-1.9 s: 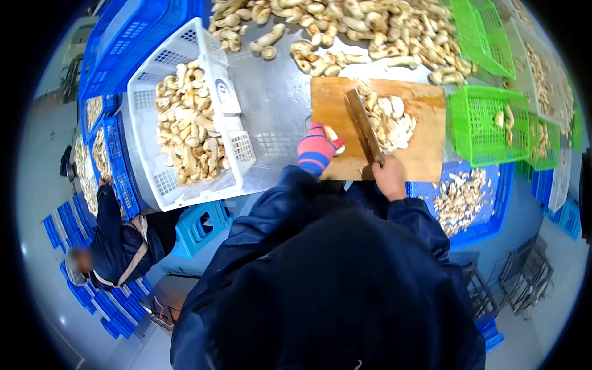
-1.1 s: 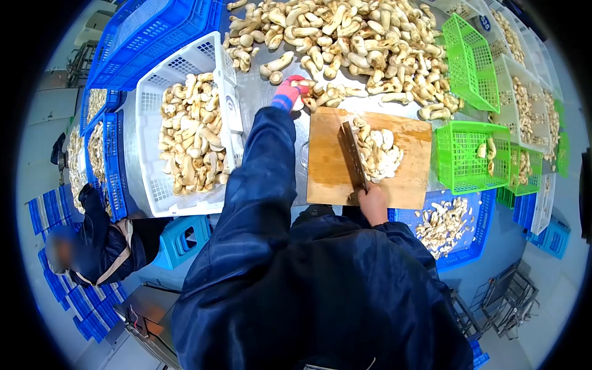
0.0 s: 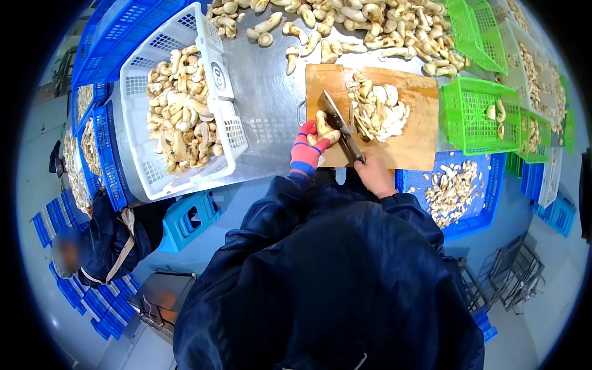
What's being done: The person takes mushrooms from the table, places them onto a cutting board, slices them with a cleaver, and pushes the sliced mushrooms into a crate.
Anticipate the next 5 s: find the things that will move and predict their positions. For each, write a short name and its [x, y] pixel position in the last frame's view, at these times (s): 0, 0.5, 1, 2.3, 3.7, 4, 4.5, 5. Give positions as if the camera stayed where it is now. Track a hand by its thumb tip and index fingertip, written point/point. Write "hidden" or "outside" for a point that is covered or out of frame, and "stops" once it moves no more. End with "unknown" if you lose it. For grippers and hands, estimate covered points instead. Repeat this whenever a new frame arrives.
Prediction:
cleaver with red handle: [341, 125] [352, 139] [349, 134] [347, 113] [354, 115] [347, 121] [342, 113] [336, 131]
trimmed pale mushroom: [321, 159] [332, 156] [332, 155] [321, 155] hidden hidden hidden hidden
small slender mushroom: [291, 60] [291, 60] [291, 60] [291, 60] [316, 107] [315, 111] [325, 113] hidden
left hand: [330, 141]/[318, 124] [342, 138]/[323, 126] [344, 136]/[324, 123] [329, 136]/[324, 125] [309, 111]/[317, 116] [305, 112]/[317, 123] [328, 123]/[324, 122] [330, 124]/[326, 117]
right hand: [359, 162]/[357, 160] [382, 182]/[382, 176] [376, 174]/[374, 163] [367, 149]/[367, 150] [371, 152]/[371, 151] [368, 157]/[369, 157] [358, 150]/[359, 149] [365, 171]/[368, 168]

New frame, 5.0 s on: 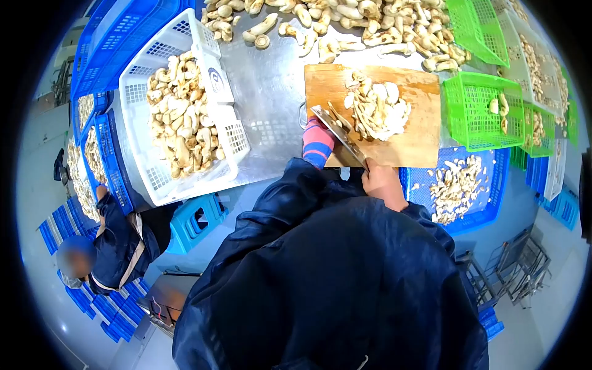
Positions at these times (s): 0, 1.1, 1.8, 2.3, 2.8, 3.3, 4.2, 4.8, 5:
cleaver with red handle: [337, 132] [356, 113] [347, 117] [344, 128] [336, 125] [355, 112] [355, 115] [356, 112] [354, 117]
short beige mushroom: [327, 50] [327, 50] [331, 115] [325, 116] [322, 117] hidden hidden hidden hidden
slender pale mushroom: [308, 43] [308, 43] [308, 43] [308, 43] [308, 43] [308, 43] [306, 40] [333, 123] [334, 120]
left hand: [331, 124]/[327, 117] [321, 61]/[311, 55] [331, 124]/[335, 124] [332, 128]/[317, 118] [332, 130]/[317, 120] [332, 120]/[316, 108] [307, 53]/[298, 46] [329, 113]/[326, 100] [336, 133]/[319, 118]
right hand: [367, 172]/[370, 168] [371, 154]/[369, 143] [362, 155]/[363, 153] [369, 167]/[368, 164] [363, 159]/[364, 159] [371, 151]/[370, 148] stops

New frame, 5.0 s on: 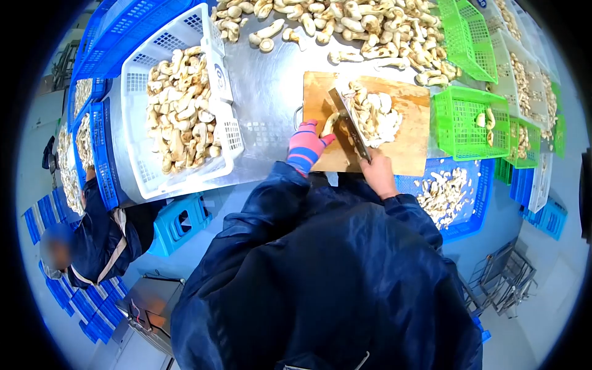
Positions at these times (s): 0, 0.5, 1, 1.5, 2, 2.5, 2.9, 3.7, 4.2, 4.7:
cleaver with red handle: [349, 122] [341, 111] [334, 122] [342, 143] [354, 121] [357, 120] [354, 119] [334, 123] [339, 131] [328, 116]
long pale mushroom: [347, 56] [347, 56] [347, 56] [347, 56] [347, 56] [351, 56] [320, 111] [318, 126] stops
left hand: [331, 137]/[314, 122] [327, 137]/[320, 126] [330, 133]/[324, 131] [328, 133]/[324, 130] [335, 125]/[322, 116] [343, 65]/[344, 46] [324, 123]/[315, 111] [324, 143]/[312, 131] [331, 136]/[320, 135] [333, 136]/[320, 133]
right hand: [365, 159]/[364, 155] [354, 149]/[356, 149] [356, 158]/[359, 156] [371, 181]/[373, 178] [365, 155]/[365, 153] [366, 158]/[364, 154] [364, 157]/[363, 154] [349, 159]/[351, 158] [361, 173]/[362, 171] [347, 154]/[349, 155]

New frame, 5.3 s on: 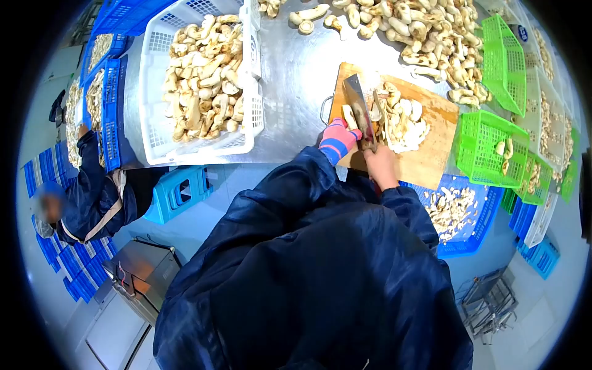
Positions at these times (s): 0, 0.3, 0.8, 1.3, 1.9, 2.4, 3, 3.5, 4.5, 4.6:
cleaver with red handle: [359, 109] [377, 116] [375, 115] [373, 115] [373, 122] [373, 106] [361, 117] [362, 137] [370, 138] [369, 138]
long pale mushroom: [350, 117] [336, 118] hidden hidden hidden hidden hidden hidden hidden hidden
thick long mushroom: [309, 14] [309, 14] [309, 14] [325, 35] [345, 115] [335, 114] [349, 124] hidden hidden hidden
left hand: [356, 133]/[345, 127] [330, 139]/[337, 129] [306, 31]/[299, 16] [315, 47]/[303, 36] [336, 128]/[336, 109] [335, 129]/[329, 113] [348, 128]/[341, 120] [343, 123]/[334, 117] [338, 120]/[338, 117] [343, 123]/[339, 118]
right hand: [368, 150]/[369, 152] [384, 154]/[386, 152] [382, 153]/[385, 152] [382, 156]/[382, 155] [384, 163]/[385, 161] [379, 144]/[380, 145] [370, 158]/[373, 159] [379, 184]/[383, 182] [393, 186]/[391, 184] [393, 183]/[390, 183]

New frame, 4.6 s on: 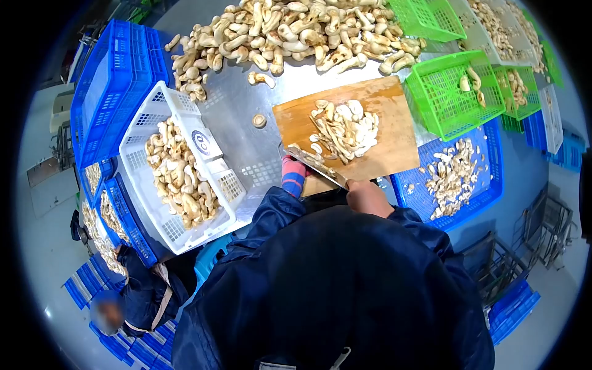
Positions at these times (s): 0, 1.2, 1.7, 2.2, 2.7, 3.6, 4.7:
cleaver with red handle: [315, 166] [325, 133] [376, 122] [380, 141] [318, 155] [308, 162] [311, 161]
thick mushroom slice: hidden hidden hidden [316, 113] [305, 143] [301, 151] [305, 145]
left hand: [302, 157]/[298, 153] [196, 194]/[179, 185] [322, 130]/[320, 120] [317, 116]/[317, 115] [315, 155]/[306, 156] [312, 155]/[306, 155] [314, 153]/[309, 151]
right hand: [355, 192]/[355, 192] [340, 165]/[344, 169] [382, 156]/[385, 170] [385, 180]/[387, 193] [342, 185]/[346, 181] [337, 189]/[341, 186] [338, 188]/[344, 186]

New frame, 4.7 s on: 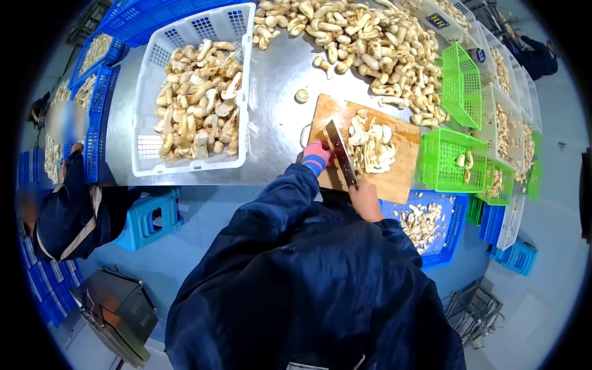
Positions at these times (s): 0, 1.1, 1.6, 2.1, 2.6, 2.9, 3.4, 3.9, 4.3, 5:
cleaver with red handle: [339, 152] [355, 150] [352, 149] [346, 127] [352, 151] [357, 137] [355, 149] [344, 154] [339, 148] [333, 141]
round mushroom cap: [302, 95] [302, 95] [302, 95] [302, 95] [301, 98] [341, 156] [328, 156] hidden hidden hidden
thick mushroom slice: [325, 141] [338, 141] [337, 140] [342, 147] hidden hidden hidden hidden hidden hidden
left hand: [330, 151]/[325, 148] [340, 149]/[336, 145] [339, 149]/[336, 145] [339, 149]/[335, 146] [306, 105]/[303, 98] [342, 159]/[340, 154] [328, 158]/[328, 153] [333, 157]/[333, 154] [332, 159]/[334, 151] [329, 159]/[329, 153]
right hand: [353, 185]/[356, 186] [363, 181]/[364, 188] [364, 180]/[363, 185] [353, 160]/[356, 163] [363, 182]/[365, 190] [364, 170]/[364, 173] [366, 179]/[368, 181] [356, 188]/[360, 185] [348, 178]/[352, 176] [346, 175]/[350, 177]

